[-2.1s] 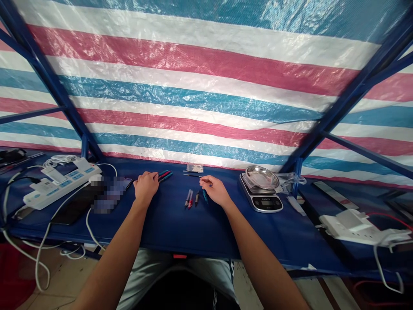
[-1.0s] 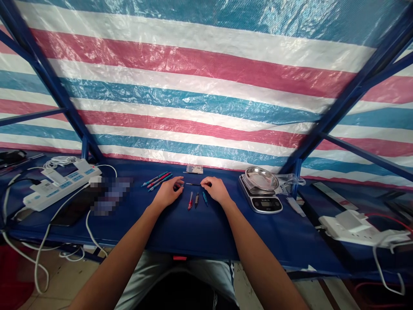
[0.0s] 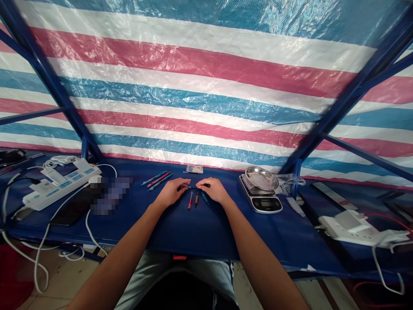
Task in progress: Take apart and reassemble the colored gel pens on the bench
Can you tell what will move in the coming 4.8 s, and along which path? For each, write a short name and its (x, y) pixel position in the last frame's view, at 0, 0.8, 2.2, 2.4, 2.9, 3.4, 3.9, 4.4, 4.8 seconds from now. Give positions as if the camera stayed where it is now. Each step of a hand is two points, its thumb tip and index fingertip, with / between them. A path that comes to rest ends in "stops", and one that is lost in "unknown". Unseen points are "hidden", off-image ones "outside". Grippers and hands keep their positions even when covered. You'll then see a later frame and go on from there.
grey pen barrel: (196, 199) (196, 200) (200, 185) (206, 175) (206, 176) (201, 180) (198, 184) (195, 183) (194, 183)
thin pen refill: (194, 188) (176, 170) (188, 175) (190, 178) (195, 181) hidden hidden hidden hidden
left hand: (189, 189)/(192, 182) (179, 178)/(177, 170) (185, 183)/(186, 178) (187, 186)/(190, 181) (189, 189)/(192, 183) (189, 189)/(194, 185) (189, 187)/(187, 176) (187, 182)/(186, 179) (186, 181)/(186, 181)
right hand: (201, 185)/(196, 186) (203, 209)/(198, 195) (201, 188)/(202, 190) (208, 177)/(211, 171) (207, 178)/(208, 175) (204, 181)/(204, 177) (199, 186)/(198, 185) stops

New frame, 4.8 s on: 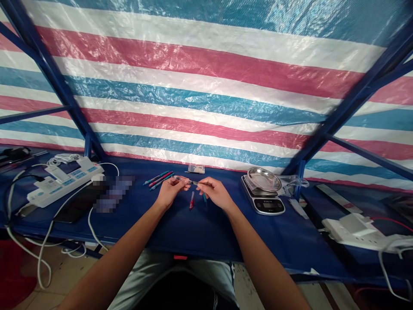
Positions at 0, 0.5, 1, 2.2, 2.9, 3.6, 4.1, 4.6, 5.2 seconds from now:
grey pen with clear grip section: (185, 181) (185, 181) (185, 181) (170, 172) (159, 175) (149, 178) stops
grey pen barrel: (196, 183) (196, 182) (195, 183) (178, 167) hidden hidden hidden hidden hidden
red pen grip section: (192, 201) (192, 201) (192, 201) (192, 201) (192, 201) (182, 185) (187, 188) (183, 181) (186, 184)
blue pen barrel: (205, 199) (205, 199) (205, 199) (205, 199) (205, 199) (205, 199) (205, 199) (203, 193) (203, 181)
thin pen refill: (192, 172) (192, 172) (192, 172) (192, 172) (192, 173) (194, 184) (196, 188) (182, 169) (194, 177)
left hand: (188, 181)/(188, 180) (188, 181)/(188, 180) (188, 181)/(188, 180) (176, 172)/(176, 169) (176, 178)/(176, 176) (186, 186)/(188, 185) (190, 189)/(194, 187) (182, 176)/(182, 169) (188, 186)/(193, 180)
right hand: (200, 184)/(199, 186) (199, 184)/(198, 184) (199, 185)/(197, 185) (205, 179)/(203, 179) (201, 178)/(196, 176) (207, 185)/(202, 186) (202, 188)/(198, 189) (200, 199)/(199, 192) (202, 185)/(203, 180)

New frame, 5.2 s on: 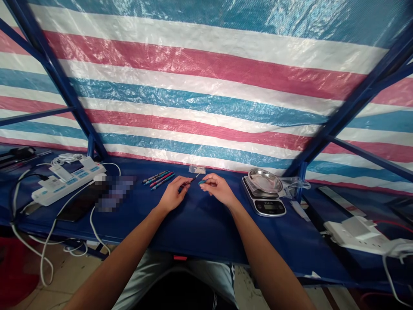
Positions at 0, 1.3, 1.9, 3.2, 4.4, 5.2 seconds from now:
red pen grip section: (187, 184) (188, 185) (182, 178) (180, 182) (192, 177) (162, 173)
blue pen barrel: (203, 182) (204, 181) (201, 182) (198, 183) (206, 174) (172, 167)
left hand: (189, 186)/(194, 181) (191, 188)/(196, 181) (187, 182)/(186, 179) (190, 184)/(190, 182) (188, 181)/(187, 176) (169, 173)/(169, 169)
right hand: (202, 185)/(204, 181) (201, 184)/(199, 181) (199, 185)/(197, 183) (198, 186)/(197, 182) (208, 175)/(209, 175) (200, 184)/(198, 182)

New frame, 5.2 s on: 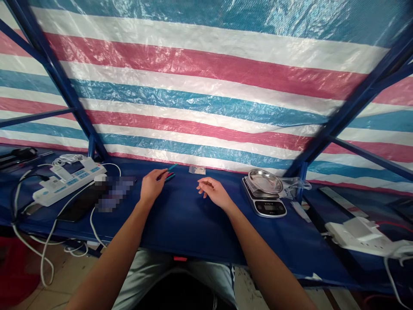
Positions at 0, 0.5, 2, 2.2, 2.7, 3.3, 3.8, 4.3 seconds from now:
red pen grip section: (162, 174) hidden hidden hidden hidden (152, 183) stops
blue pen barrel: (172, 168) hidden hidden hidden hidden (165, 175) stops
red gel pen: (162, 179) (162, 179) (162, 179) (162, 179) (165, 178) (194, 186) (189, 184) (187, 185)
left hand: (168, 173)/(170, 169) (161, 176)/(161, 175) (155, 176)/(154, 172) (159, 175)/(158, 174) (164, 179)/(162, 181) (190, 190)/(192, 186) (188, 188)/(188, 184) (189, 189)/(188, 185)

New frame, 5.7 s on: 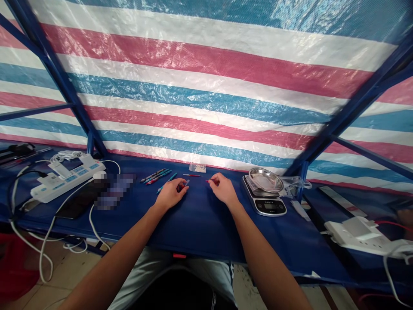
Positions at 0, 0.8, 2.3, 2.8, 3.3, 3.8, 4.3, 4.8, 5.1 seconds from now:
red gel pen: (184, 184) (189, 194) stops
red pen barrel: (210, 182) (194, 193) (201, 195) stops
blue gel pen: (172, 177) (172, 177) (190, 182) (188, 182) (188, 182) (180, 177) (179, 177) (181, 185) (184, 189)
blue pen barrel: hidden hidden (201, 182) (204, 182) (203, 183) (213, 178) (218, 173) (214, 184) (212, 191)
left hand: (188, 188)/(188, 184) (184, 183)/(186, 178) (188, 184)/(188, 181) (188, 184)/(187, 182) (188, 185)/(188, 182) (182, 178)/(180, 177) (181, 179)/(177, 171) (186, 186)/(187, 178) (189, 188)/(190, 179)
right hand: (211, 181)/(211, 180) (197, 190)/(196, 189) (202, 181)/(203, 179) (201, 186)/(201, 179) (204, 180)/(202, 183) (210, 176)/(211, 175) (215, 174)/(217, 170) (214, 184)/(214, 183) (211, 189)/(211, 185)

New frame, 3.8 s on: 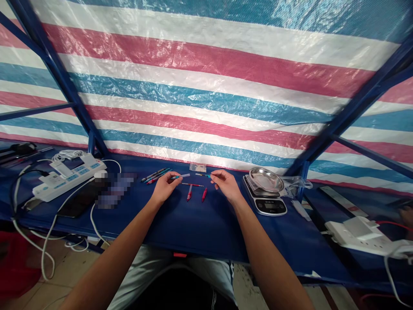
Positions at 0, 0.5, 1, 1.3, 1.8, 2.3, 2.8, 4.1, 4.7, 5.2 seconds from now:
grey pen with clear grip section: (149, 177) (149, 177) (149, 177) (149, 177) (149, 177) (149, 177) (149, 177) hidden hidden (186, 182)
red ink refill: (193, 184) (193, 184) (193, 184) (193, 184) (193, 184) (196, 178) (195, 174) hidden hidden hidden
blue gel pen: (180, 177) (179, 176) (182, 184) (184, 188) (186, 194) stops
blue pen barrel: (214, 177) (219, 172) (215, 184) (212, 190) (199, 197) stops
left hand: (182, 178)/(180, 177) (181, 178)/(178, 171) (186, 185)/(187, 177) (190, 187)/(190, 179) (183, 183)/(186, 177) (193, 178)/(197, 173) (186, 174)/(187, 169) (159, 173)/(161, 171) (161, 171)/(160, 167) (190, 186)/(191, 177)
right hand: (211, 176)/(211, 175) (216, 173)/(217, 170) (215, 184)/(214, 182) (211, 189)/(211, 185) (210, 182)/(206, 182) (209, 180)/(203, 177) (210, 180)/(208, 176) (203, 179)/(198, 175) (204, 181)/(201, 177) (196, 183)/(194, 182)

